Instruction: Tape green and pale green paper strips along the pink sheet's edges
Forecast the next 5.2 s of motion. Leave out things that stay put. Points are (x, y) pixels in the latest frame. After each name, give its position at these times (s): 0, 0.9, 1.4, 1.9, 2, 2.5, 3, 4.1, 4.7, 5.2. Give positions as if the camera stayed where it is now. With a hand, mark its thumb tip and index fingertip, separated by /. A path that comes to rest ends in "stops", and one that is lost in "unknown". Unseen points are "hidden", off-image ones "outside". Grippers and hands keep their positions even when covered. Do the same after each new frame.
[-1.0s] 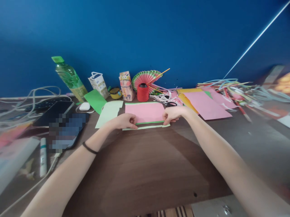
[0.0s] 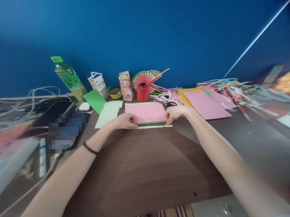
pale green paper sheet: (108, 113) (108, 113) (108, 113) (111, 116) (111, 114) (107, 111) (97, 98) (100, 100) stops
white double-sided tape roll: hidden hidden hidden hidden hidden (112, 110) (111, 105) (139, 101) (138, 101) (134, 98)
left hand: (138, 128)/(132, 124) (139, 128)/(132, 124) (138, 126)/(132, 124) (121, 111)/(114, 108) (120, 114)/(112, 108) (111, 106)/(108, 106) (100, 98)/(100, 101) (134, 107)/(137, 110) (134, 115)/(139, 117) (139, 102)/(143, 107)
right hand: (167, 127)/(171, 123) (165, 127)/(170, 123) (166, 126)/(170, 123) (162, 116)/(166, 115) (161, 115)/(165, 114) (128, 110)/(123, 111) (111, 111)/(110, 111) (150, 95)/(148, 97) (149, 94)/(142, 93) (146, 94)/(137, 87)

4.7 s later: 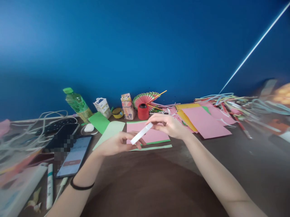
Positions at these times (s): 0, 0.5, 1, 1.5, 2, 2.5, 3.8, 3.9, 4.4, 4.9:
white double-sided tape roll: (141, 133) (138, 130) (138, 129) (138, 133) (136, 131) (136, 131) (134, 133) (134, 134) stops
black-handled scissors: (169, 123) (169, 123) (169, 123) (169, 123) (169, 123) (169, 123) (169, 132) (169, 133) (164, 135) (162, 135)
left hand: (138, 149)/(142, 150) (142, 136)/(145, 137) (145, 136)/(145, 135) (141, 134)/(137, 131) (139, 133)/(136, 132) (138, 133)/(136, 132) (139, 134)/(137, 132) (139, 134)/(138, 133) stops
right hand: (151, 127)/(144, 125) (148, 127)/(140, 122) (147, 129)/(138, 123) (143, 131)/(146, 131) (166, 117)/(164, 117) (172, 125)/(168, 120) (176, 138)/(167, 135) (175, 140)/(165, 136) (172, 138)/(161, 138) (169, 138)/(160, 138)

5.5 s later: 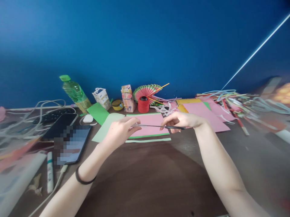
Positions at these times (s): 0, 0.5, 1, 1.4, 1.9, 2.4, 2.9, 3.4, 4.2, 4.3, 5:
white double-sided tape roll: (133, 127) (133, 127) (134, 128) (137, 130) (142, 126) (138, 125) (139, 123) (138, 123) (138, 121) (138, 121) (144, 125)
black-handled scissors: (163, 127) (166, 127) (175, 115) (178, 118) stops
left hand: (140, 126)/(138, 125) (141, 128)/(139, 125) (139, 123)/(138, 122) (137, 118)/(140, 121) (140, 126)/(143, 121) (139, 123)/(137, 123) (141, 124)/(140, 120) (142, 125)/(139, 117) (142, 125)/(139, 115) (141, 124)/(139, 114) (143, 127)/(148, 123)
right hand: (170, 129)/(160, 130) (170, 131)/(161, 130) (172, 118)/(172, 120) (181, 120)/(181, 121) (155, 114)/(153, 117) (145, 125)/(137, 122) (144, 124)/(143, 128) (144, 128)/(143, 131) (146, 129)/(145, 132) (145, 129)/(144, 132) (148, 121)/(149, 123)

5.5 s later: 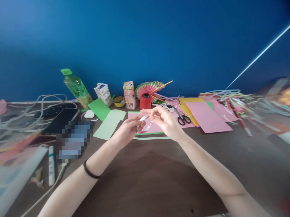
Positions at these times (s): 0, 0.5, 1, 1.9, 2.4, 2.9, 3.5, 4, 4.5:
white double-sided tape roll: (145, 123) (119, 116) (116, 122) stops
small piece of white tape: hidden (140, 123) (140, 124) (167, 135) (169, 136) (169, 136) (168, 137) (168, 137) (165, 130)
left hand: (142, 122)/(147, 119) (123, 121)/(128, 118) (136, 124)/(138, 127) (164, 133)/(162, 137) (166, 133)/(164, 138) stops
right hand: (152, 116)/(154, 119) (147, 121)/(145, 121) (145, 122)/(144, 123) (180, 100)/(178, 101) (178, 102)/(177, 104) (176, 104)/(175, 105) (173, 107)/(173, 109) (174, 129)/(176, 129) (172, 138)/(172, 136)

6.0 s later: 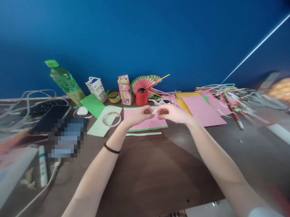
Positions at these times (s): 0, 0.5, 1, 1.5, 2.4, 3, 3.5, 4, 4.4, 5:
short pale green paper strip: hidden (156, 106) (156, 110) (156, 112) (156, 113) (156, 114) stops
left hand: (155, 116)/(152, 116) (153, 107)/(151, 113) (155, 112)/(151, 116) (155, 114)/(151, 117) (155, 115)/(151, 118) (155, 116)/(150, 119) stops
right hand: (159, 118)/(159, 117) (156, 106)/(155, 104) (157, 110)/(154, 107) (157, 111)/(156, 108) (157, 111)/(158, 109) (157, 113)/(158, 111) stops

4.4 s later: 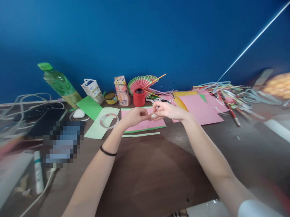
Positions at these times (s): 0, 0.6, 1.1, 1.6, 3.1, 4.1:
long pale green paper strip: (140, 135) (140, 135) (140, 135) (140, 135) (140, 135) (133, 134)
left hand: (151, 117)/(146, 120) (151, 117)/(145, 121) (150, 116)/(145, 120) (149, 116)/(145, 119) (153, 127)/(150, 126) (155, 133)/(157, 132)

